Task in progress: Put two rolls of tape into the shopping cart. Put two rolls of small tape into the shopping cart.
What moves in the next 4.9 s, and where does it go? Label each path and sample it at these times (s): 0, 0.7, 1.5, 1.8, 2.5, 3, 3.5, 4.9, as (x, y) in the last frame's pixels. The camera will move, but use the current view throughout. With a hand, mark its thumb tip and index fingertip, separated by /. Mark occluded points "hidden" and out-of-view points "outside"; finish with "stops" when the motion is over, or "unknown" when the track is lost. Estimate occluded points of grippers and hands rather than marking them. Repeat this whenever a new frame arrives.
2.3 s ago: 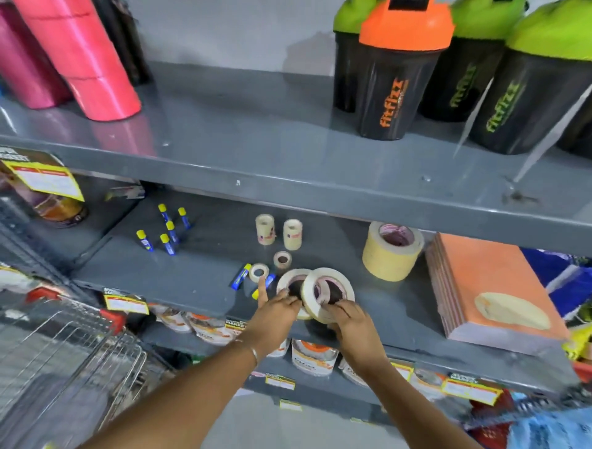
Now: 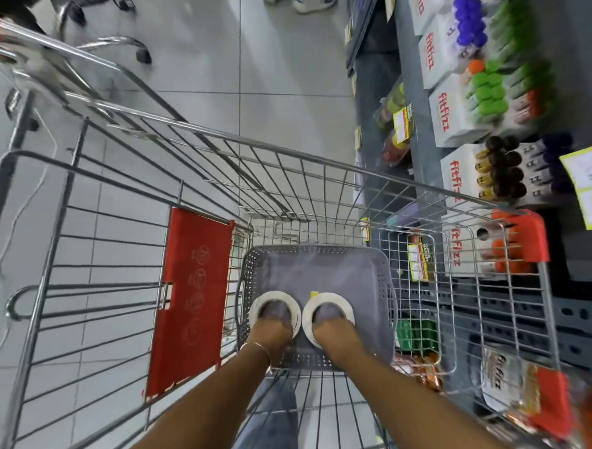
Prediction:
small clear tape roll: outside outside outside outside outside outside (285, 278) hidden
small clear tape roll: outside outside outside outside outside outside (370, 292) hidden
left hand: (282, 334)/(279, 314) (365, 331)/(372, 318) outside outside outside outside (297, 306)/(284, 275) (382, 315)/(383, 279)
right hand: (330, 333)/(327, 329) (419, 407)/(415, 382) outside outside outside outside (368, 303)/(375, 295) (407, 341)/(439, 297)

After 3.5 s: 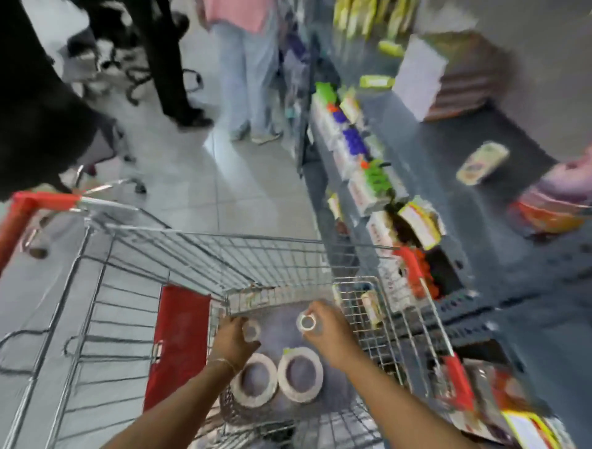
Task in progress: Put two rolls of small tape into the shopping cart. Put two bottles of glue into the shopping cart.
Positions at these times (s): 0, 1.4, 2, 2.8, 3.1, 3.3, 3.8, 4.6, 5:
small clear tape roll: (307, 322) hidden hidden hidden hidden (263, 335) stops
blue glue stick with yellow cap: hidden hidden hidden outside outside outside (281, 339) (284, 340) (276, 341)
blue glue stick with yellow cap: outside outside outside outside outside outside (320, 329) (302, 332) (301, 335)
left hand: (260, 348)/(248, 327) (318, 338)/(314, 310) outside outside outside outside (288, 337)/(275, 350) (287, 335)/(278, 344) (272, 340)/(269, 345)
right hand: (305, 330)/(308, 321) (333, 349)/(343, 310) outside outside outside outside (323, 339)/(330, 339) (300, 338)/(302, 325) (300, 345)/(309, 329)

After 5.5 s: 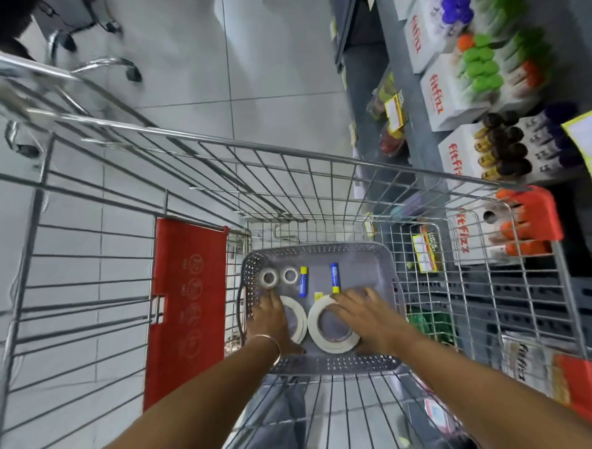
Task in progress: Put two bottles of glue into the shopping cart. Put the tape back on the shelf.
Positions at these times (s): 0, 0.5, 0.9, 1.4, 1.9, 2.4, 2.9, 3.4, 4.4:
large masking tape roll: (285, 320) (285, 321) (295, 315) (460, 362) hidden hidden hidden hidden hidden
large masking tape roll: (334, 324) (331, 327) (353, 315) (585, 418) hidden hidden hidden hidden hidden
left hand: (306, 353)/(269, 290) (298, 345)/(270, 290) (308, 355)/(281, 279) outside/(457, 292) unknown
right hand: (360, 358)/(335, 307) (354, 341)/(319, 305) (378, 352)/(354, 289) outside unknown

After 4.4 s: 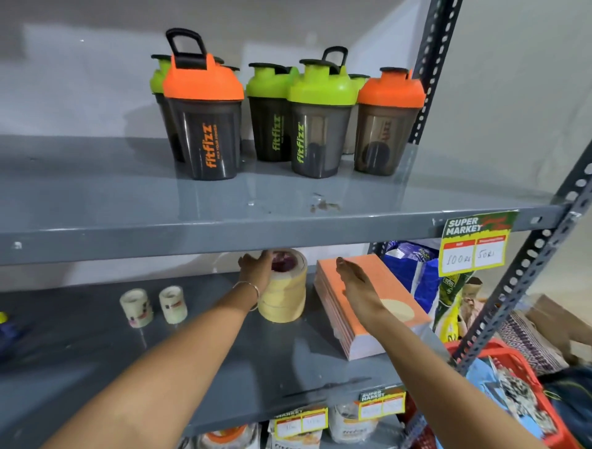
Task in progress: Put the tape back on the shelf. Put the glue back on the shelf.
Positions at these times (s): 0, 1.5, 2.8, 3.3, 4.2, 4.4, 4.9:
large masking tape roll: (285, 264) (268, 266) hidden hidden hidden hidden hidden
left hand: (272, 241)/(258, 259) (196, 286)/(213, 294) outside outside outside outside outside
right hand: (332, 272)/(334, 274) (280, 278)/(275, 275) outside outside outside outside outside

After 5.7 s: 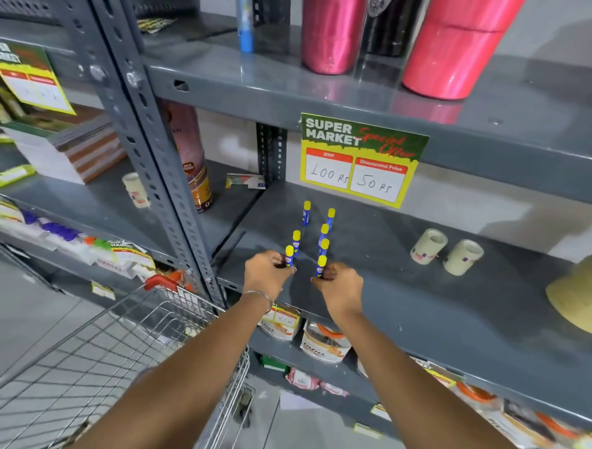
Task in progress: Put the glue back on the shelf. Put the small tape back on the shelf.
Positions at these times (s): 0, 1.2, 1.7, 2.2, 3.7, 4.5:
small clear tape roll: hidden hidden hidden (83, 434) (446, 235) (444, 237)
small clear tape roll: hidden outside outside (91, 419) (493, 249) (486, 249)
left hand: (294, 271)/(286, 266) outside outside outside/(71, 430) (455, 245)/(444, 222) (448, 247)/(440, 230)
right hand: (314, 282)/(319, 276) outside outside (103, 430)/(98, 408) (486, 257)/(499, 238) (475, 255)/(493, 234)

